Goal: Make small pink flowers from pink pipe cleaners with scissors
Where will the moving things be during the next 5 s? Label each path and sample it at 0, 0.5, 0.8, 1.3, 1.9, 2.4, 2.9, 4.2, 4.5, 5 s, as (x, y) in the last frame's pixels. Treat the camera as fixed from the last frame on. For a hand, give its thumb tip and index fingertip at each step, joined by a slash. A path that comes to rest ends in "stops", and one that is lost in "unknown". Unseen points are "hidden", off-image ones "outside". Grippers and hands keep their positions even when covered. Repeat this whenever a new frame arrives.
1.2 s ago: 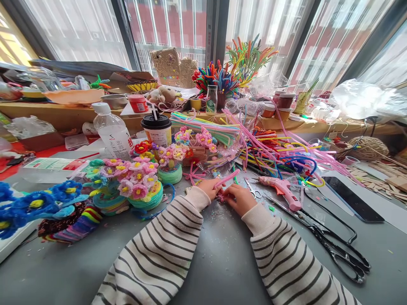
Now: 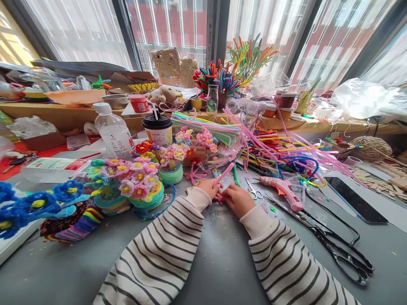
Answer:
small clump of pink fluff: (219, 197) (220, 195) (233, 194) (223, 183) (224, 207) (223, 204) (222, 201) (215, 204) (234, 202) (223, 192)
left hand: (219, 187)/(223, 188) (220, 187)/(224, 190) (214, 181)/(217, 185) stops
right hand: (224, 196)/(222, 198) (222, 202)/(221, 199) (233, 191)/(233, 192) (224, 183)/(223, 183) (226, 207)/(224, 208) (227, 204)/(223, 204) (227, 202)/(223, 202) (220, 202)/(218, 205) (237, 201)/(237, 205) (226, 191)/(227, 194)

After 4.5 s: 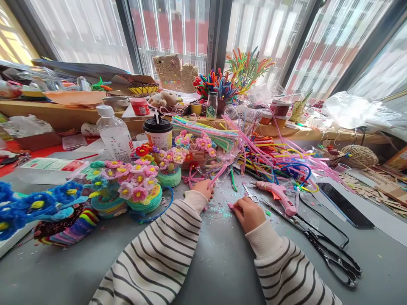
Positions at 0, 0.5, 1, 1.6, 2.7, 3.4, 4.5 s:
small clump of pink fluff: (231, 206) (220, 196) (217, 200) (213, 207) (209, 217) (221, 220) (230, 201)
right hand: (234, 205)/(234, 209) (224, 195)/(225, 198) (219, 199)/(219, 201) (217, 204)/(217, 207) (212, 214)/(213, 220) (226, 218)/(222, 223) (233, 201)/(230, 203)

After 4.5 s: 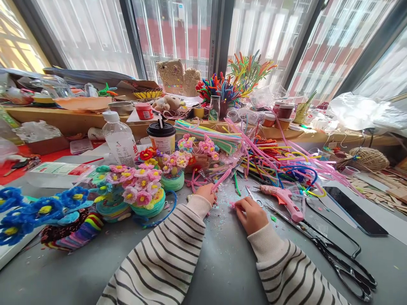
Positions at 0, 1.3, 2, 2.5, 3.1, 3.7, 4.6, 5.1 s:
small clump of pink fluff: (233, 205) (220, 197) (219, 195) (221, 194) (219, 193) (217, 192) (219, 207) (216, 205)
left hand: (214, 192)/(217, 194) (215, 188)/(218, 191) (213, 190)/(217, 191) (214, 189)/(218, 188) (213, 188)/(218, 175) (212, 190)/(218, 174) (209, 190)/(216, 186) (207, 193)/(212, 190)
right hand: (236, 205)/(233, 208) (223, 197)/(221, 200) (222, 196)/(220, 198) (225, 191)/(223, 193) (223, 184)/(220, 183) (221, 191)/(215, 193) (225, 207)/(222, 209) (223, 204)/(216, 204)

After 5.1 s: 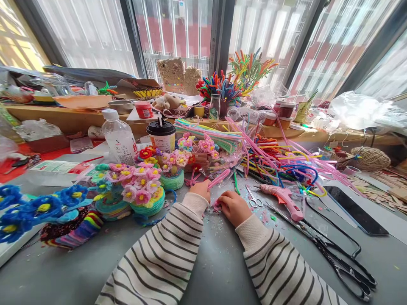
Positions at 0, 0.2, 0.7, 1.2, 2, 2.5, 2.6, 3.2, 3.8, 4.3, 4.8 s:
bunch of short pink pipe cleaners: (219, 179) (217, 178) (209, 176) (210, 173) (210, 173) (206, 174) stops
left hand: (207, 191)/(212, 189) (205, 190)/(209, 189) (200, 192)/(200, 185) (200, 186)/(202, 183) (201, 186)/(201, 182) (197, 189)/(196, 183) stops
right hand: (223, 203)/(216, 203) (222, 202)/(216, 202) (217, 208)/(209, 210) (207, 183)/(202, 184) (208, 184)/(204, 185) (212, 199)/(206, 203) (213, 202)/(207, 206) (208, 202)/(204, 206) (204, 203)/(199, 207) (209, 192)/(203, 195) (221, 201)/(215, 203)

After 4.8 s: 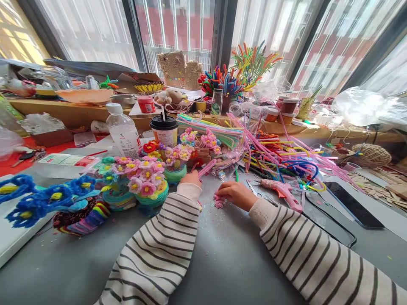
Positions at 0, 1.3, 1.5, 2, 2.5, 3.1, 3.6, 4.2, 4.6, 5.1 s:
small clump of pink fluff: (219, 201) (219, 203) (221, 209) (221, 200) (222, 200) (205, 205) (226, 200) (220, 201) (218, 195) (227, 201)
right hand: (222, 194)/(217, 196) (221, 194)/(215, 197) (225, 209)/(221, 213) (227, 194)/(224, 194) (222, 205)/(218, 199) (212, 206)/(207, 204) (233, 204)/(226, 199) (221, 201)/(223, 201) (218, 187)/(218, 189) (225, 206)/(226, 198)

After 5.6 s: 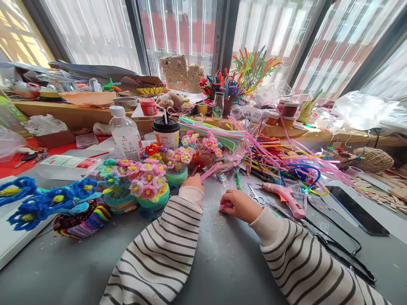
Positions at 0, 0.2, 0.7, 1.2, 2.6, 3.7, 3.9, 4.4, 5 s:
bunch of short pink pipe cleaners: (210, 172) (209, 171) (210, 171) (210, 172) (211, 171) (210, 172) (210, 170) (212, 161) (212, 157)
small clump of pink fluff: (225, 206) (225, 202) (225, 201) (221, 201) hidden (219, 198) stops
left hand: (200, 186)/(200, 182) (200, 187)/(200, 181) (200, 187)/(200, 181) (200, 187)/(200, 181) (201, 187)/(200, 181) (201, 185)/(201, 182) (200, 185)/(200, 180) (219, 168)/(221, 177) (213, 163)/(214, 178)
right hand: (224, 210)/(221, 208) (224, 205)/(223, 202) (230, 205)/(223, 202) (225, 199)/(221, 200) (219, 237)/(214, 203) (224, 212)/(218, 190) (234, 206)/(228, 190) (256, 200)/(249, 195) (264, 194)/(266, 200)

